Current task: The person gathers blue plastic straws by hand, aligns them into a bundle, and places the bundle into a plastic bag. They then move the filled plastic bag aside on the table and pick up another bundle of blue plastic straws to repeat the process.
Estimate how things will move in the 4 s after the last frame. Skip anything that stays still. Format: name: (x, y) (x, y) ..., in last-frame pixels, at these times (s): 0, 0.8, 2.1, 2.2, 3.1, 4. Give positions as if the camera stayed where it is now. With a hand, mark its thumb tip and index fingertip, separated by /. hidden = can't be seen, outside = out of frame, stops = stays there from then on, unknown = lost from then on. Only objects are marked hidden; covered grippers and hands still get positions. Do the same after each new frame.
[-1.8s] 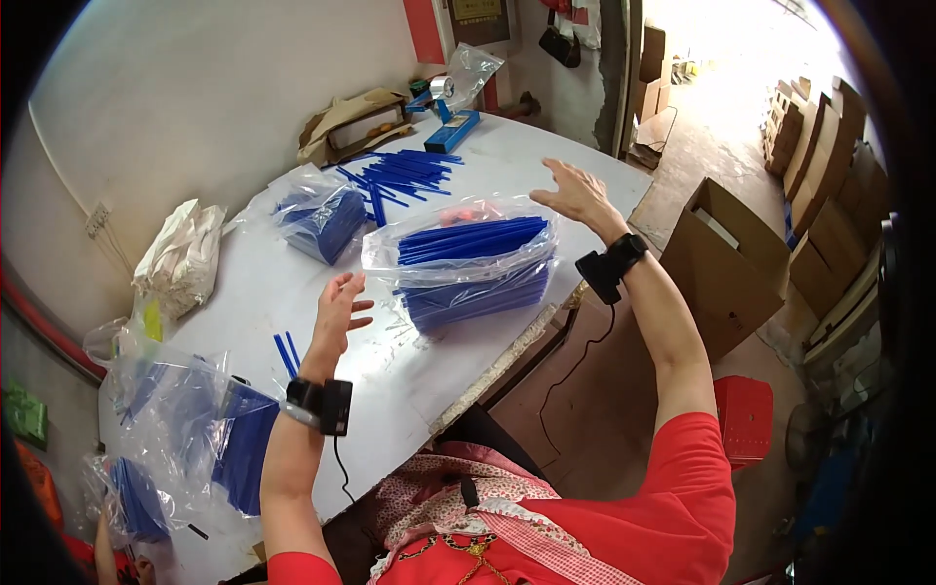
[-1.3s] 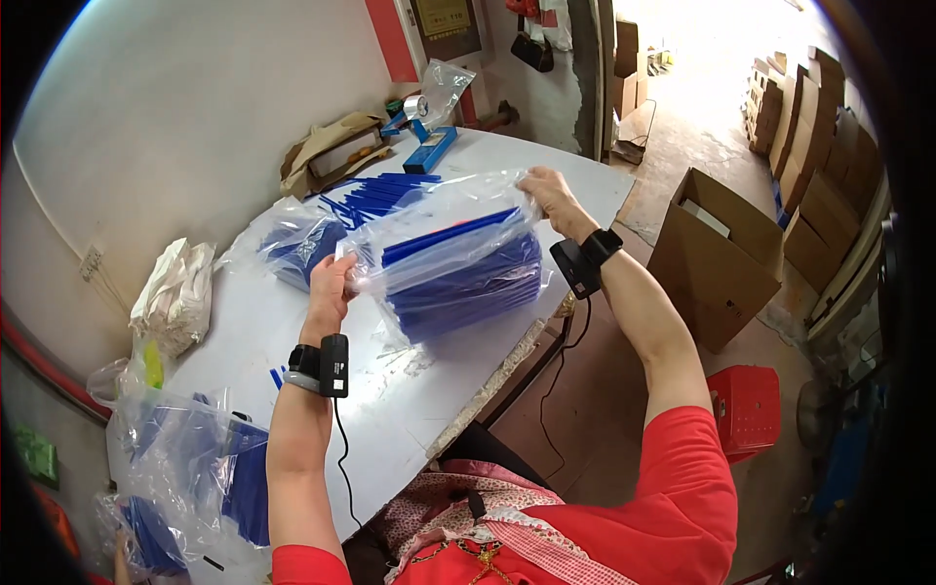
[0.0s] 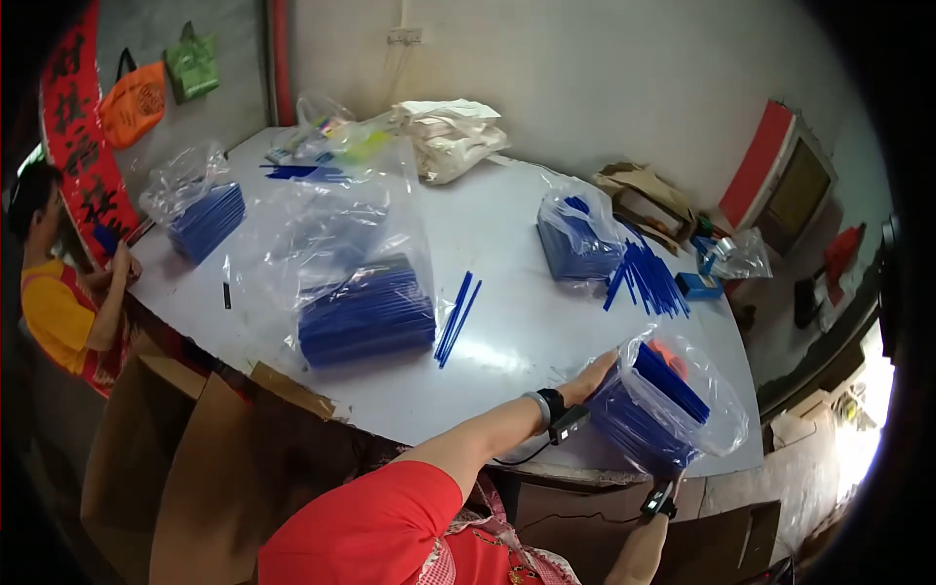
bundle of blue straws: hidden hidden (367, 296) (361, 283) (455, 448) (458, 447)
left hand: (612, 351)/(620, 345) (323, 294)/(329, 288) (357, 301)/(360, 289) (351, 286)/(353, 274) (459, 483)/(467, 476) (436, 470)/(447, 465)
right hand: (682, 444)/(669, 438) (620, 525)/(619, 515) (522, 489)/(521, 483) (519, 484)/(518, 479) (481, 436)/(457, 425) (521, 433)/(473, 419)

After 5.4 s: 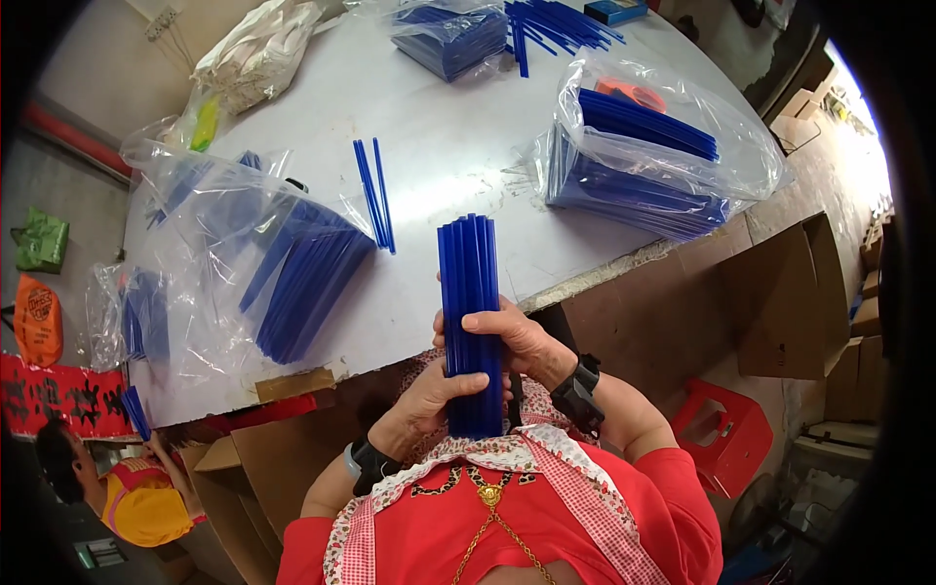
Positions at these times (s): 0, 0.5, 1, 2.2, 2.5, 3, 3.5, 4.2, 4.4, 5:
bundle of blue straws: (471, 325) (449, 324) (455, 330) (454, 321) (450, 325) (453, 327) (455, 330) (453, 319) (461, 357) (432, 309)
left hand: (486, 375)/(492, 356) (469, 386)/(474, 362) (457, 385)/(463, 365) (469, 379)/(460, 349) (459, 385)/(453, 357) (446, 384)/(438, 352) (440, 386)/(436, 352) (442, 398)/(452, 365) (440, 399)/(456, 372) (468, 385)/(464, 359)
right hand: (465, 317)/(437, 302) (487, 278)/(448, 287) (508, 274)/(447, 283) (476, 300)/(452, 280) (488, 295)/(455, 284) (505, 284)/(453, 280) (507, 283)/(464, 281) (474, 336)/(443, 303) (461, 364)/(413, 356) (420, 321)/(403, 287)

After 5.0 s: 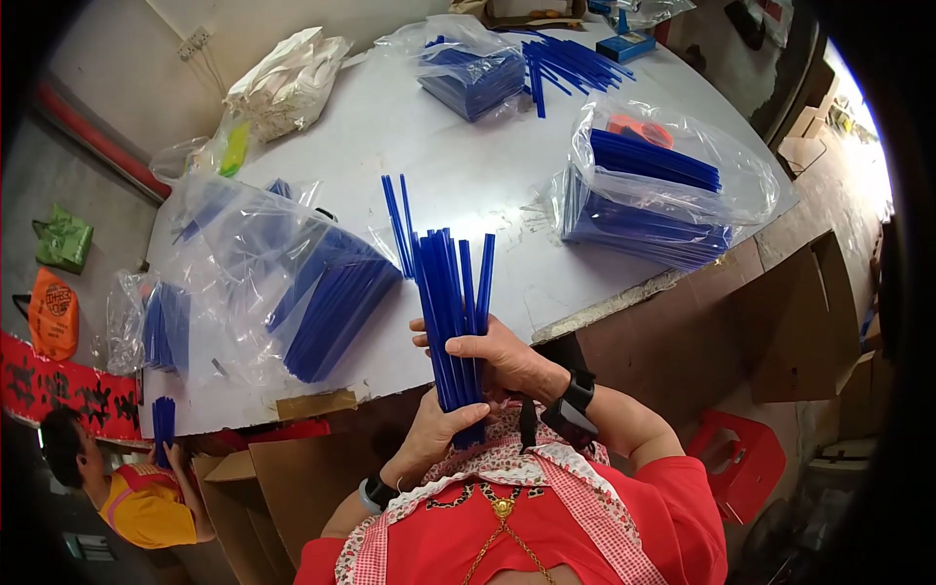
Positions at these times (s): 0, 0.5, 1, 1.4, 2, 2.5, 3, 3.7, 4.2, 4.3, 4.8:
bundle of blue straws: (455, 336) (453, 342) (458, 346) (457, 349) (454, 351) (451, 346) (449, 348) (457, 345) (478, 341) (490, 330) (602, 53)
left hand: (487, 407)/(483, 385) (464, 405)/(464, 391) (461, 403)/(464, 389) (459, 403)/(463, 389) (465, 406)/(462, 391) (474, 404)/(470, 385) (461, 399)/(461, 383) (480, 404)/(469, 382) (511, 425)/(515, 400) (517, 423)/(526, 400) (432, 353)/(441, 333)
right hand: (445, 345)/(429, 316) (461, 340)/(442, 312) (481, 335)/(443, 325) (483, 333)/(447, 327) (483, 334)/(447, 330) (464, 323)/(443, 312) (478, 319)/(457, 297) (476, 321)/(451, 320) (483, 352)/(448, 338) (490, 353)/(462, 328) (644, 92)/(643, 23)

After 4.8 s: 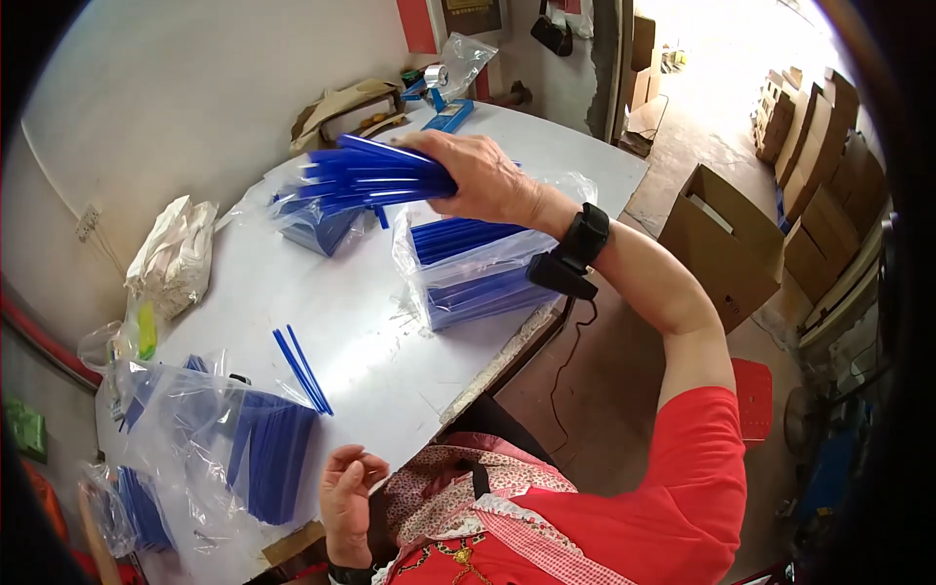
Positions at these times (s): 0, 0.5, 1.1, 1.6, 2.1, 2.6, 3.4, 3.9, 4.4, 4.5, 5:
bundle of blue straws: (383, 173) (483, 225) (492, 223) (492, 223) (492, 223) (492, 223) hidden hidden hidden hidden hidden
bundle of blue straws: hidden hidden hidden hidden (255, 430) (180, 409) (396, 457) (389, 458) (381, 464) (379, 466) (365, 480)
single blue straw: hidden hidden hidden hidden hidden hidden hidden hidden (383, 424) (391, 427) (309, 364)
left hand: (355, 464)/(356, 447) (137, 455)/(137, 449) (237, 435)/(235, 428) (253, 474)/(253, 457) (252, 469)/(243, 457) (188, 447)/(174, 431) (432, 488)/(429, 471) (427, 489)/(422, 474) (431, 489)/(418, 474) (429, 491)/(416, 476) (417, 505)/(406, 494)
right hand: (423, 191)/(396, 137) (514, 237)/(481, 213) (502, 221)/(479, 191) (498, 260)/(472, 238) (501, 287)/(479, 268) (500, 310)/(478, 295) (400, 450)/(381, 440) (394, 450)/(378, 445) (383, 437)/(374, 429) (382, 428)/(374, 420) (327, 359)/(332, 335)

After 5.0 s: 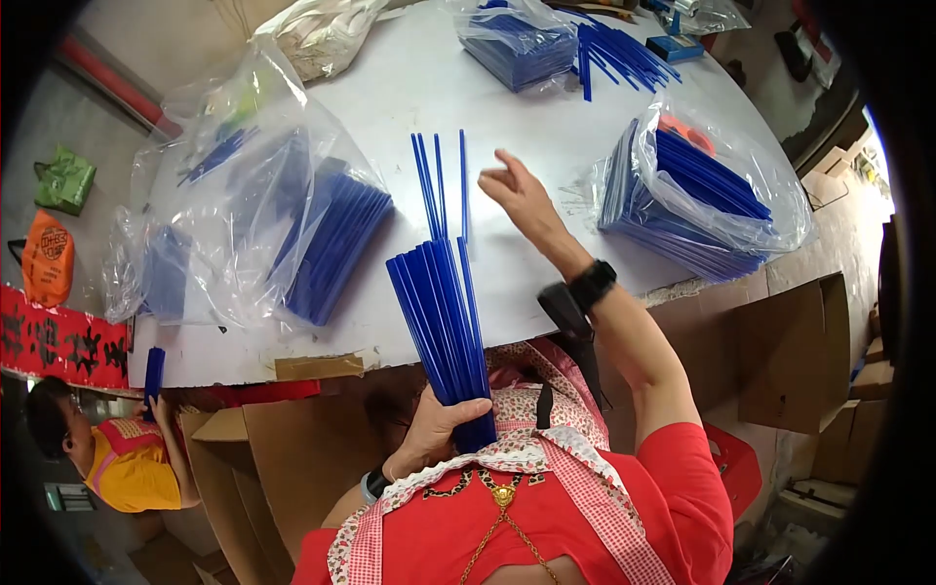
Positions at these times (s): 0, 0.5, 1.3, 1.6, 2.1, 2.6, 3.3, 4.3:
bundle of blue straws: (446, 344) (484, 336) (490, 338) (489, 338) (492, 340) (486, 339) (535, 310) (501, 344)
single blue straw: hidden hidden hidden hidden hidden hidden (505, 286) (421, 106)
left hand: (488, 402)/(478, 380) (497, 387)/(494, 366) (495, 396)/(497, 368) (491, 396)/(496, 369) (495, 395)/(497, 372) (485, 380)/(481, 364) (479, 260)/(474, 261) (484, 387)/(485, 361)
right hand: (480, 190)/(489, 168) (513, 325)/(488, 299) (536, 337)/(500, 300) (539, 337)/(504, 300) (514, 327)/(493, 302) (504, 317)/(498, 294) (520, 295)/(520, 281) (533, 339)/(505, 301)

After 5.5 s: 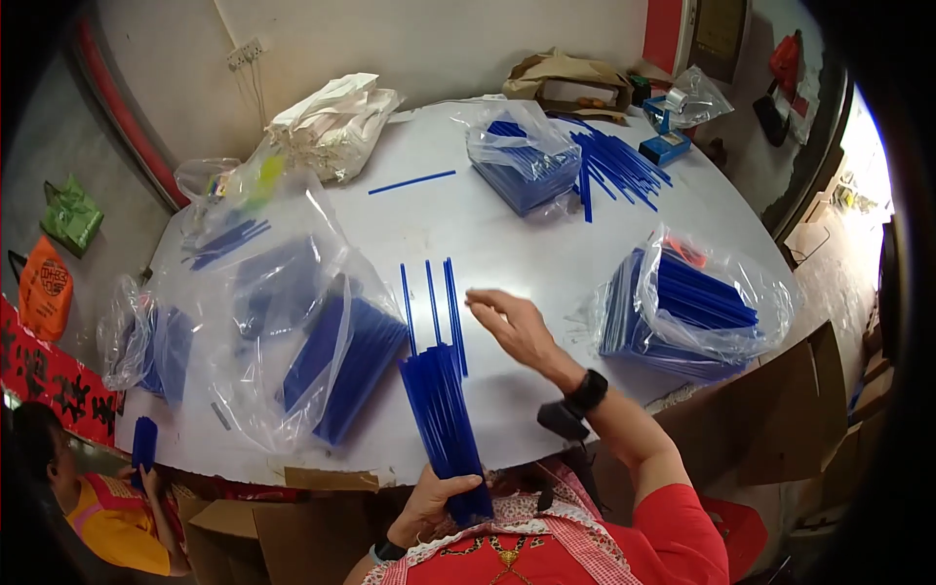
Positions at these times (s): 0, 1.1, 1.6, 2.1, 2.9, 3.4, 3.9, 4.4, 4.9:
bundle of blue straws: (445, 431) (421, 426) (430, 418) (464, 499) (484, 494) (480, 486) (441, 481) (452, 468) (483, 475)
single blue straw: (411, 181) (416, 179) (477, 304) (485, 322) stops
single blue straw: hidden hidden hidden hidden hidden hidden (488, 451) (484, 318) (484, 318)
left hand: (478, 478)/(473, 454) (445, 468)/(443, 465) (451, 466)/(452, 453) (476, 540)/(479, 516) (484, 530)/(483, 505) (493, 523)/(489, 500) (478, 515)/(468, 497) (485, 511)/(477, 488) (479, 500)/(482, 485)
right hand: (477, 311)/(470, 294) (444, 198)/(438, 191) (497, 358)/(498, 328) (498, 472)/(469, 462) (537, 458)/(491, 456) (502, 479)/(485, 454) (485, 404)/(476, 387) (502, 404)/(491, 388) (502, 457)/(480, 436)

